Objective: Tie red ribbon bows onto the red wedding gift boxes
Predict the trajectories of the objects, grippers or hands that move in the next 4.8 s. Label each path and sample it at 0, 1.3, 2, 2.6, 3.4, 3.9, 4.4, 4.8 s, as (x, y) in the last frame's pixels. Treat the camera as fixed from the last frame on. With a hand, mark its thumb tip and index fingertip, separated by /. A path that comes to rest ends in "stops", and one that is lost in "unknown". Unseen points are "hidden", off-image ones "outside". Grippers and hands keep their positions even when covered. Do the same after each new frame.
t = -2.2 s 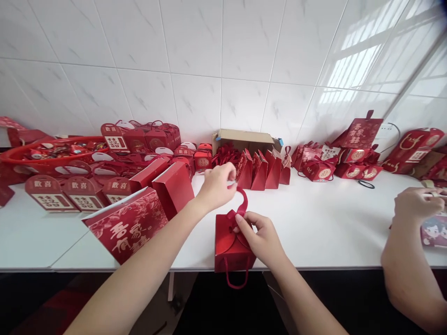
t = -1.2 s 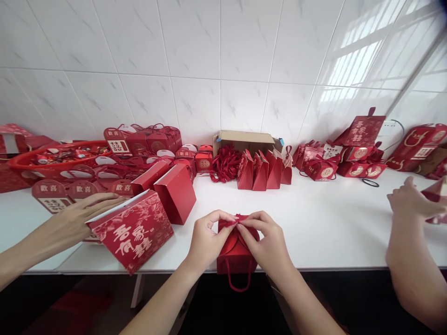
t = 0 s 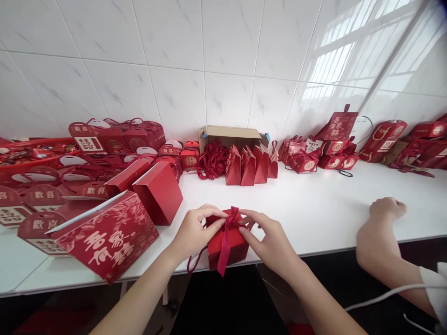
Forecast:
red satin ribbon bow: (231, 221) (226, 227) (229, 232) (229, 227) stops
left hand: (224, 220)/(229, 219) (219, 221)/(225, 221) (229, 220)/(219, 227) (229, 222)/(219, 219) (230, 225)/(219, 221) (229, 218)/(218, 219) (229, 223)/(209, 222) (230, 223)/(211, 222)
right hand: (244, 229)/(236, 212) (245, 227)/(220, 233) (243, 230)/(220, 237) (243, 222)/(233, 220) (241, 218)/(234, 217) (235, 218)/(233, 208) (238, 218)/(243, 214) (240, 219)/(241, 220)

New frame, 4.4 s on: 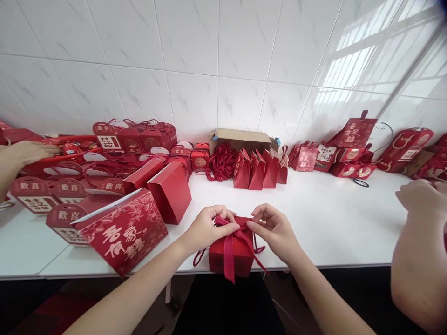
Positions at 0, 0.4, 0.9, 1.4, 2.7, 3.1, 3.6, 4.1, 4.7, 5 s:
red gift box with cord handles: (232, 251) (231, 252) (230, 254) (230, 255) (446, 232) hidden hidden hidden hidden hidden
red satin ribbon bow: (237, 229) (237, 230) (237, 230) (239, 238) hidden hidden hidden hidden hidden hidden
red triangular gift box: (242, 171) (242, 171) (242, 171) (242, 171) (242, 171) (242, 171) (242, 171) (243, 177) (252, 191) (252, 191)
red triangular gift box: (256, 172) (256, 172) (256, 172) (256, 172) (256, 172) (256, 172) (256, 172) (259, 176) (270, 191) (270, 191)
red triangular gift box: (270, 171) (270, 171) (270, 171) (270, 171) (270, 171) (270, 171) (271, 168) (277, 176) (289, 189) (289, 189)
left hand: (239, 227)/(219, 224) (240, 227)/(221, 224) (243, 227)/(223, 225) (244, 234)/(234, 234) (216, 251)/(215, 233) (215, 238)/(212, 226) (240, 187)/(233, 179) (240, 188)/(239, 188) (208, 194)/(197, 184) (171, 182)/(159, 172)
right hand: (248, 222)/(252, 219) (250, 224)/(250, 225) (248, 225)/(249, 228) (253, 229)/(255, 235) (279, 187)/(287, 179) (278, 173)/(292, 171) (278, 172)/(280, 168) (279, 182)/(277, 179) (301, 211)/(314, 200) (300, 222)/(303, 213)

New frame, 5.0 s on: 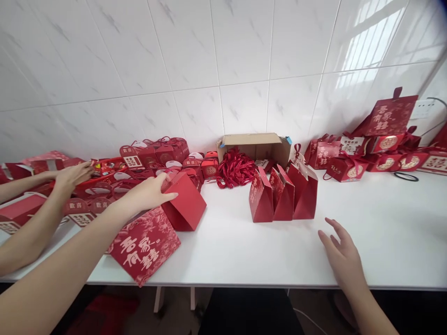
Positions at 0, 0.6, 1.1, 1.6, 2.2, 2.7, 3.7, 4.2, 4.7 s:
red triangular gift box: (261, 197) (261, 197) (261, 197) (261, 197) (261, 197) (261, 197) (261, 197) (261, 197) (294, 195)
red triangular gift box: (282, 195) (282, 195) (282, 195) (282, 195) (282, 195) (282, 195) (282, 195) (282, 195) (316, 193)
red triangular gift box: (304, 193) (304, 193) (304, 193) (304, 193) (304, 193) (304, 193) (304, 193) (304, 193) (338, 190)
plain red triangular gift box: (184, 201) (215, 202) (239, 202) (240, 195) (240, 195) (240, 195) (240, 195) (240, 195) (271, 194)
plain red triangular gift box: (155, 189) (155, 189) (155, 189) (155, 189) (193, 200) (214, 204) (219, 196) (227, 194) (250, 194)
red floral triangular box with gold lettering: (145, 245) (145, 245) (145, 245) (145, 245) (156, 236) (192, 205) (198, 197) (207, 194) (228, 197)
left hand: (179, 194)/(169, 185) (210, 193)/(202, 177) (243, 184)/(236, 174) (138, 250)/(104, 224) (163, 257)/(153, 242) (199, 221)/(190, 206) (204, 215)/(202, 207) (213, 214)/(210, 201) (233, 222)/(231, 209)
right hand: (320, 230)/(325, 219) (318, 231)/(324, 221) (319, 231)/(323, 222) (287, 236)/(287, 233) (198, 217)/(203, 218) (229, 221)/(235, 230) (228, 215)/(231, 223) (233, 235)/(235, 237) (244, 245)/(244, 247)

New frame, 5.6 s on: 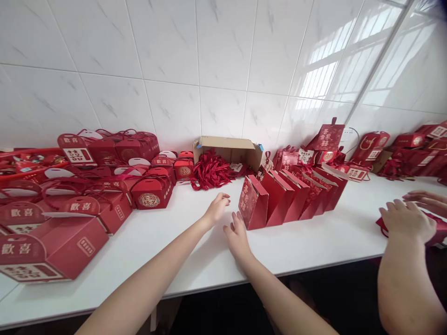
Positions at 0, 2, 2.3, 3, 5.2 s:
red gift box with rounded flaps: (52, 248) (54, 249) (159, 250) (230, 203) (214, 209)
left hand: (227, 203)/(230, 200) (70, 248)/(27, 241) (154, 266)/(127, 236) (204, 193)/(202, 186) unknown

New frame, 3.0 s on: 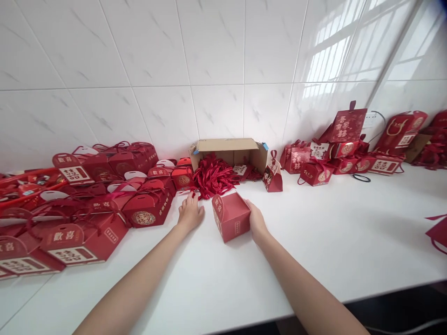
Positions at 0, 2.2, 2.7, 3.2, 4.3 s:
red gift box with rounded flaps: (232, 217) (205, 237) (205, 237) (205, 237) (205, 242)
long red satin ribbon: hidden (255, 243) (252, 245) (235, 241) (229, 251)
right hand: (246, 200)/(237, 200) (265, 156)/(267, 151) (260, 167)/(263, 163) (250, 164)/(246, 162) (226, 223)/(224, 210)

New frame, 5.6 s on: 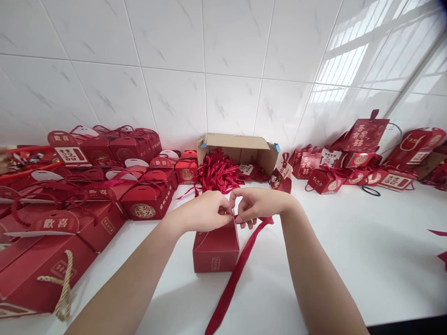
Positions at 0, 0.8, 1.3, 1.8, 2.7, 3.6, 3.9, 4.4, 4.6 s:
red gift box with rounded flaps: (216, 245) (215, 245) (211, 245) (211, 249) (218, 253) (219, 252) (223, 266) (219, 272) (223, 268)
long red satin ribbon: (242, 261) (239, 219) (240, 231) (239, 235) (237, 239) (220, 219) (220, 231) (222, 239) (225, 241)
left hand: (230, 219)/(225, 228) (207, 224)/(199, 215) (193, 211)/(196, 212) (194, 213)/(197, 214) (196, 219)/(197, 226) (191, 212)/(192, 220) (202, 237)/(196, 249) (192, 244)/(173, 253) (199, 249)/(179, 257)
right hand: (236, 225)/(233, 211) (288, 160)/(277, 168) (216, 204)/(228, 214) unknown

